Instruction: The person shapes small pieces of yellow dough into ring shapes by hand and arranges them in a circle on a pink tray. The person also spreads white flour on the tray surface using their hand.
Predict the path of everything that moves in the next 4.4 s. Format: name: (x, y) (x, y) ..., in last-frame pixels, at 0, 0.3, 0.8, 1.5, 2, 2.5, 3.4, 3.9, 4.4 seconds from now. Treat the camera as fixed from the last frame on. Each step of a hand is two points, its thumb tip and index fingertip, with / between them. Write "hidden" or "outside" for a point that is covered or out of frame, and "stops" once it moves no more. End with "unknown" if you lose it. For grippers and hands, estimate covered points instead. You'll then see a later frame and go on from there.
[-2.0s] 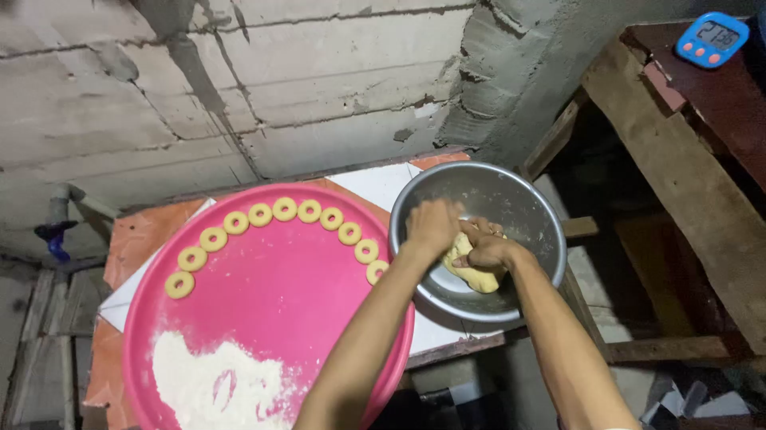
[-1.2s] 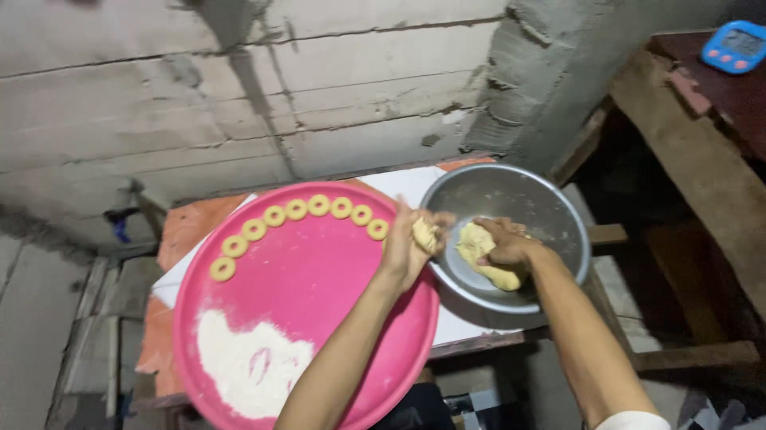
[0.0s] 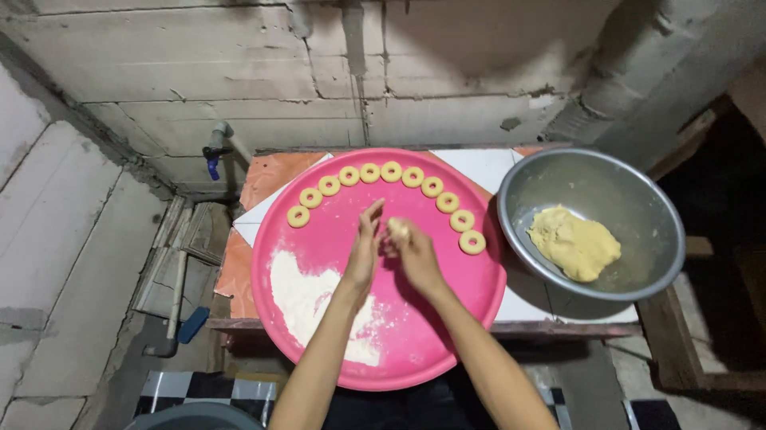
small piece of yellow dough: (396, 227) (413, 228) (403, 242) (394, 242) (388, 242) (402, 243) (404, 237) (363, 234) (376, 236)
left hand: (360, 219)/(381, 203) (383, 219)/(397, 214) (405, 231)/(409, 216) (371, 220)/(380, 255) (377, 223)/(380, 204) (394, 224)/(400, 211) (409, 237)/(415, 220) (358, 224)/(369, 223) (383, 232)/(387, 215)
right hand: (390, 246)/(380, 236) (407, 226)/(401, 228) (406, 231)/(403, 209) (400, 237)/(391, 223) (383, 250)/(381, 223) (399, 235)/(390, 249) (406, 239)/(409, 219) (409, 227)/(391, 226) (409, 228)/(393, 226)

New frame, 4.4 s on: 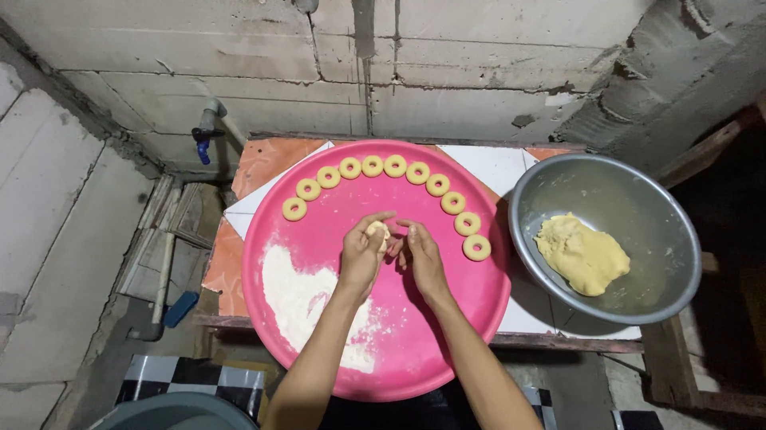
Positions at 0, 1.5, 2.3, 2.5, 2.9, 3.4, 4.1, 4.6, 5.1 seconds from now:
small piece of yellow dough: (377, 234) hidden (417, 235) (416, 238) (425, 249) (401, 242) (374, 238) (410, 232) (411, 238)
left hand: (385, 231)/(390, 212) (396, 234)/(410, 242) (383, 247)/(377, 216) (386, 242)/(387, 220) (428, 278)/(423, 228) (415, 250)/(415, 227) (372, 228)/(384, 228) (395, 234)/(405, 217) (391, 231)/(400, 225)
right hand: (414, 228)/(395, 224) (401, 238)/(390, 218) (409, 239)/(407, 217) (414, 236)/(401, 232) (429, 224)/(421, 228) (428, 228)/(413, 207) (408, 230)/(399, 217) (409, 234)/(399, 235) (413, 225)/(412, 248)

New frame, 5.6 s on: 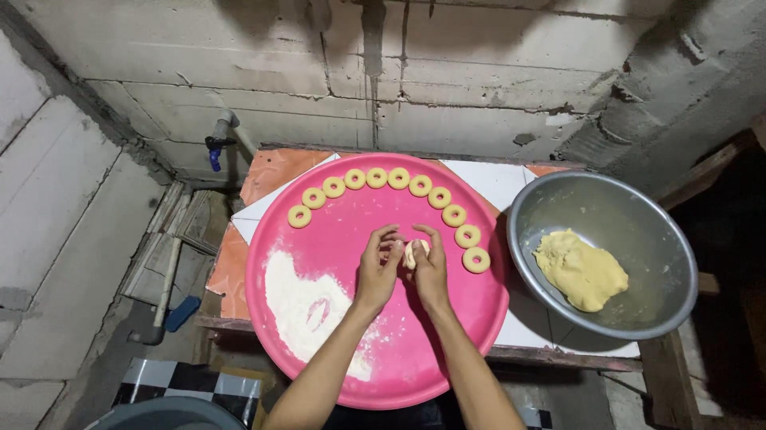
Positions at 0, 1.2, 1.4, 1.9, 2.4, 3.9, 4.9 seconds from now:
small piece of yellow dough: (414, 252) (425, 257) (417, 257) (381, 262) (414, 245) (383, 249) (365, 259)
left hand: (399, 244)/(397, 227) (413, 256)/(421, 235) (420, 266)/(430, 240) (372, 230)/(388, 262) (359, 237)/(413, 224) (405, 252)/(396, 246) (344, 228)/(373, 235)
right hand: (414, 243)/(412, 224) (417, 264)/(419, 228) (411, 262)/(420, 223) (413, 246)/(404, 227) (403, 256)/(413, 228) (413, 239)/(403, 228) (406, 242)/(395, 234)

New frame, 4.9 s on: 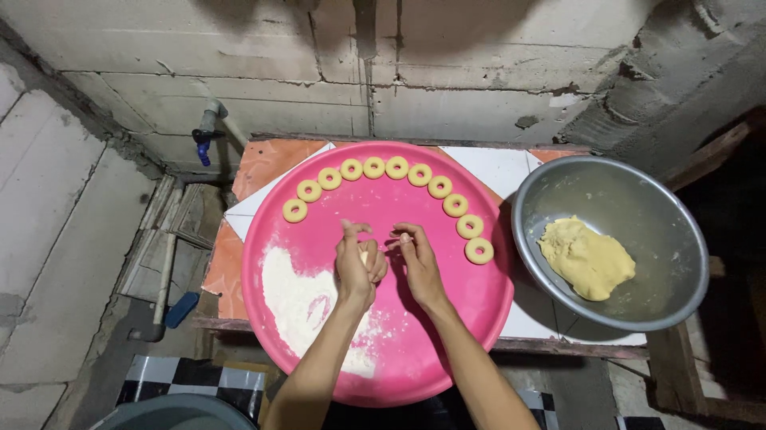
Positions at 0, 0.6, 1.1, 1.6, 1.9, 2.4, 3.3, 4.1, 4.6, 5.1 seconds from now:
small piece of yellow dough: (364, 256) (419, 236) (413, 243) (403, 248) (389, 246) (384, 241) (368, 241) (417, 239) (408, 246) (366, 229)
left hand: (340, 223)/(371, 230) (373, 221)/(394, 212) (393, 232)/(398, 220) (418, 259)/(417, 232) (389, 234)/(409, 241) (383, 235)/(395, 236) (368, 225)/(381, 236) (392, 232)/(402, 222) (420, 266)/(415, 229) (386, 247)/(376, 222)
right hand: (406, 236)/(395, 228) (419, 236)/(411, 243) (401, 249)/(409, 217) (439, 224)/(408, 217) (428, 223)/(402, 223) (424, 231)/(411, 238) (412, 233)/(407, 254) (419, 228)/(402, 230) (419, 230)/(412, 205) (407, 238)/(401, 220)

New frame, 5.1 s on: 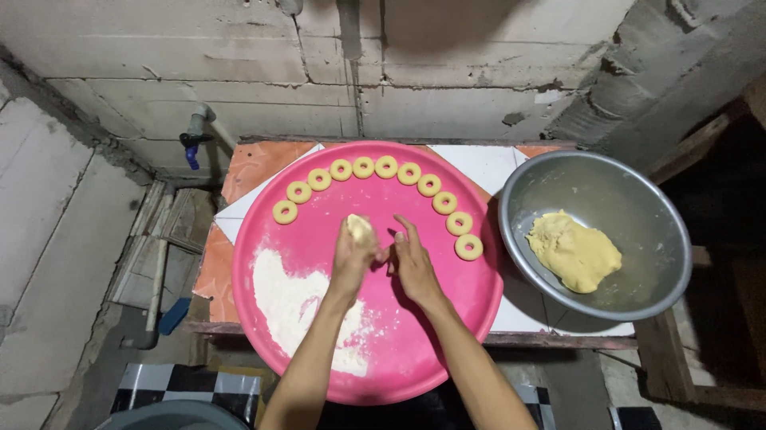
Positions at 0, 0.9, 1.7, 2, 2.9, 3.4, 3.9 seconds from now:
small piece of yellow dough: (358, 228) (358, 250) (396, 242) (399, 250) (356, 241) (358, 234) (358, 246)
left hand: (378, 245)/(368, 220) (355, 225)/(364, 251) (381, 236)/(392, 214) (382, 233)/(394, 222) (354, 231)/(368, 232) (358, 229)/(370, 233) (344, 220)/(359, 251)
right hand: (398, 236)/(392, 218) (363, 262)/(368, 227) (402, 233)/(399, 230) (392, 245)/(388, 242) (396, 241)/(395, 222) (400, 237)/(396, 223) (382, 249)/(380, 234)

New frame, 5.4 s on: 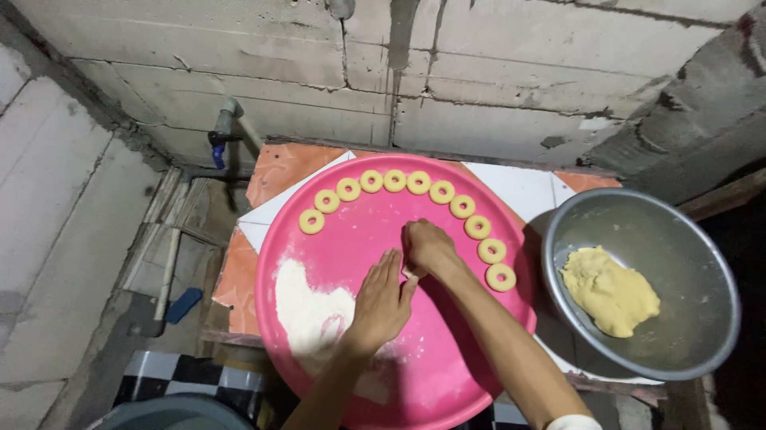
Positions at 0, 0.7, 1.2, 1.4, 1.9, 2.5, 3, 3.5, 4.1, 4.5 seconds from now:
small piece of yellow dough: (410, 271) (408, 266) (411, 261) (410, 264) (409, 270) (404, 269) (424, 279) (412, 273) stops
left hand: (414, 278)/(400, 255) (396, 267)/(396, 251) (393, 269)/(392, 254) (397, 267)/(398, 252) (391, 265)/(400, 256) (392, 265)/(397, 254) (395, 267)/(399, 256) (396, 267)/(402, 258) (390, 270)/(397, 258) (390, 269)/(396, 259)
right hand: (413, 270)/(407, 257) (412, 267)/(412, 252) (412, 275)/(409, 264) (423, 291)/(417, 283) (410, 273)/(412, 270) (408, 255)/(400, 247) (432, 302)/(420, 292) (415, 272)/(416, 266) (414, 259)/(407, 248) (419, 295)/(409, 279)

